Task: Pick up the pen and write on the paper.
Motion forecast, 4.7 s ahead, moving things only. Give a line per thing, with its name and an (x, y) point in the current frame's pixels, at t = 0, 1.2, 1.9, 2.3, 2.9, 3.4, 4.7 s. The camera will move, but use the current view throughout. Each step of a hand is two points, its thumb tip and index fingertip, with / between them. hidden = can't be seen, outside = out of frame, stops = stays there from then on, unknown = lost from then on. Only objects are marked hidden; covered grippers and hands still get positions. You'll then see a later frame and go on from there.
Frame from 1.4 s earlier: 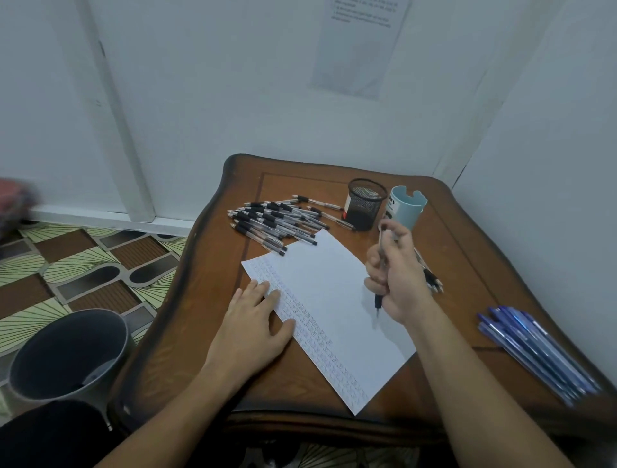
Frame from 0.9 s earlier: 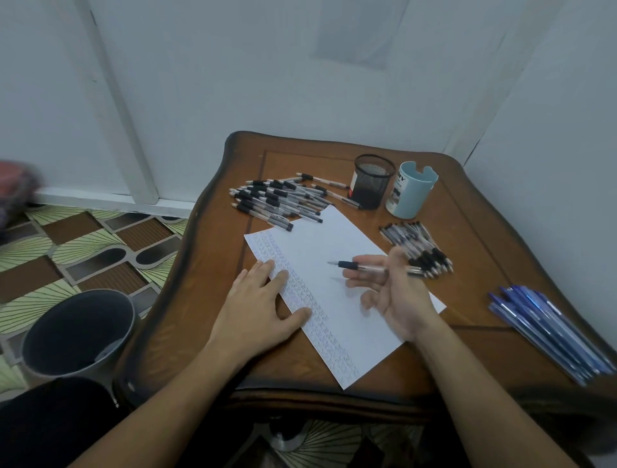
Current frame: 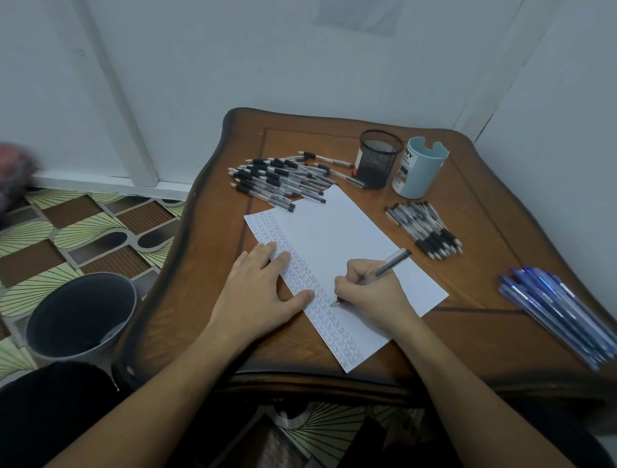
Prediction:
clear pen with black grip: (372, 276) (373, 276) (395, 266) (384, 261) (429, 215) hidden hidden
right hand: (335, 282)/(363, 292) (337, 283)/(365, 292) (357, 252)/(366, 272) (387, 228)/(366, 244) (428, 219)/(428, 207) (317, 208)/(312, 204) (384, 185)/(384, 197)

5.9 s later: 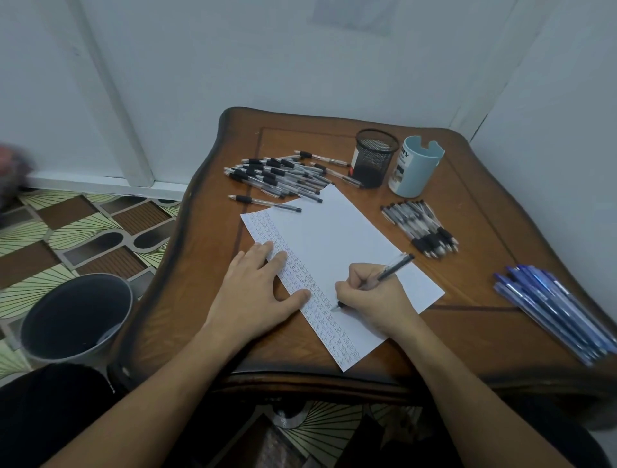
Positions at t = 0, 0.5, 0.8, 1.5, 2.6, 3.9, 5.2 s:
clear pen with black grip: (374, 281) (373, 281) (374, 279) (376, 281) (387, 263) hidden hidden
clear pen with black grip: (265, 204) (265, 204) (265, 204) (265, 204) (265, 204) (264, 200) (378, 283)
right hand: (335, 286)/(364, 299) (335, 285)/(364, 298) (339, 284)/(365, 296) (341, 284)/(368, 296) (385, 229)/(374, 231) (291, 210)/(291, 210) (338, 263)/(342, 279)

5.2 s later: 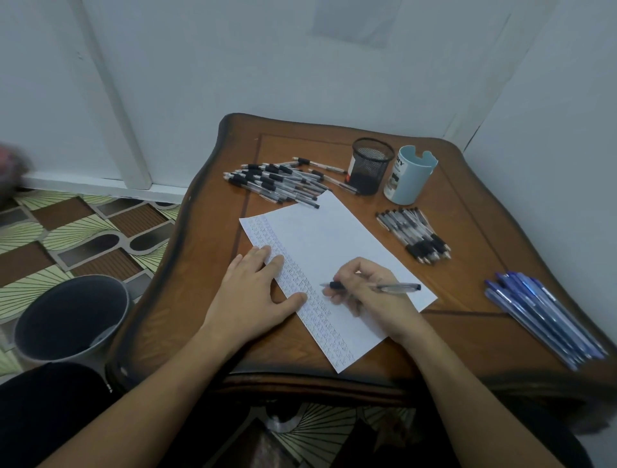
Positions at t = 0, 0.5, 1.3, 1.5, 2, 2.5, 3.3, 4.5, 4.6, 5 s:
clear pen with black grip: (372, 287) (372, 290) (374, 290) (374, 290) (376, 290) (386, 277) (421, 214) hidden hidden hidden
clear pen with black grip: (291, 196) (291, 196) (291, 196) (291, 196) (291, 196) (291, 196) (291, 196) (361, 201) (373, 214) (384, 258)
right hand: (333, 268)/(337, 283) (335, 296)/(362, 305) (339, 296)/(364, 304) (339, 295)/(363, 307) (342, 293)/(367, 303) (385, 241)/(368, 268) (417, 219)/(418, 201) (369, 178)/(372, 177) (383, 183)/(381, 173) (379, 216)/(365, 216)

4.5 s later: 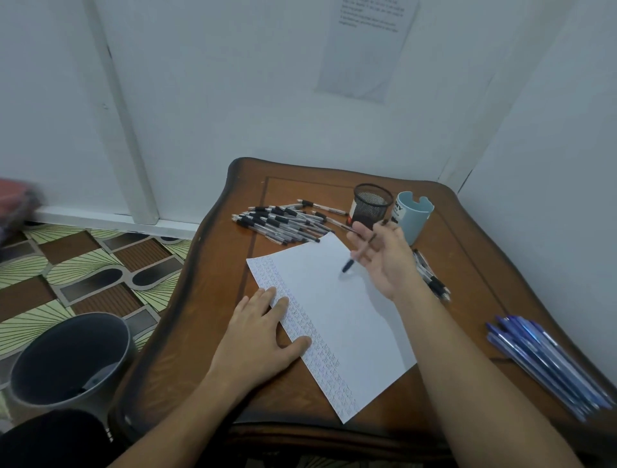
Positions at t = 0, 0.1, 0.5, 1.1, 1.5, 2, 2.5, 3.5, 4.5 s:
clear pen with black grip: (364, 247) (376, 260) (388, 305) (387, 344) (383, 342) stops
right hand: (371, 224)/(374, 223) (384, 230)/(382, 220) (382, 262)/(368, 261) (337, 327)/(351, 342) (347, 344)/(371, 358) (348, 340)/(376, 354) (347, 340)/(371, 354) (342, 338)/(373, 353) (347, 336)/(375, 352)

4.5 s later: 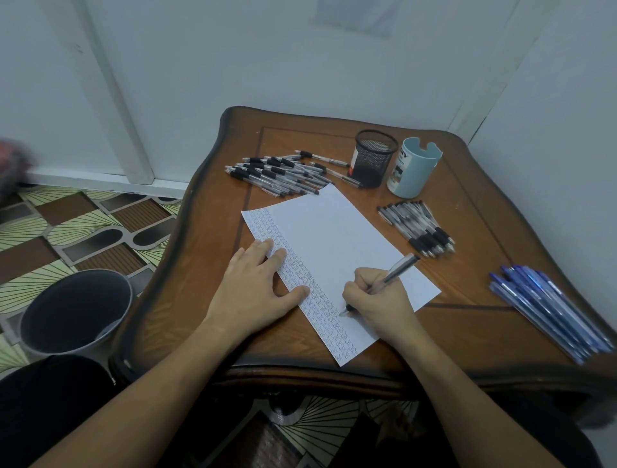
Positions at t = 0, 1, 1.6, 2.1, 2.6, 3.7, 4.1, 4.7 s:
clear pen with black grip: (381, 284) (380, 285) (394, 267) (382, 255) (430, 219) hidden hidden hidden
clear pen with black grip: (291, 184) (291, 184) (291, 184) (291, 184) (291, 184) (305, 177) (383, 209) (392, 267)
right hand: (345, 285)/(374, 299) (346, 289)/(373, 302) (391, 236)/(366, 271) (377, 249)/(364, 238) (435, 215)/(428, 211) (323, 182)/(324, 180) (391, 168)/(383, 160) (367, 240)/(361, 263)

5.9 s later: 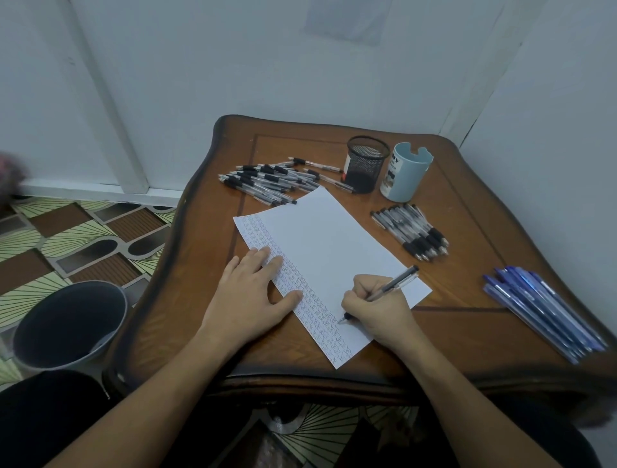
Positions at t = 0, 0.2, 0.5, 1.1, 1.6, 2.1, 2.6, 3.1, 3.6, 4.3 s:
clear pen with black grip: (381, 292) (381, 294) (381, 294) (384, 292) (388, 274) (380, 256) (435, 222) hidden hidden hidden
clear pen with black grip: hidden hidden hidden hidden hidden hidden hidden hidden (277, 195) (379, 234)
white sheet of paper with handwriting: (330, 270) (330, 270) (330, 270) (330, 270) (330, 270) (330, 270) (330, 270) (330, 270) (330, 270) (322, 259)
right hand: (344, 296)/(371, 309) (345, 298)/(372, 308) (344, 299)/(370, 308) (348, 300)/(371, 309) (399, 241)/(372, 259) (377, 252)/(367, 240) (428, 218)/(428, 220) (401, 189)/(395, 189) (288, 200)/(287, 200) (364, 192)/(372, 197)

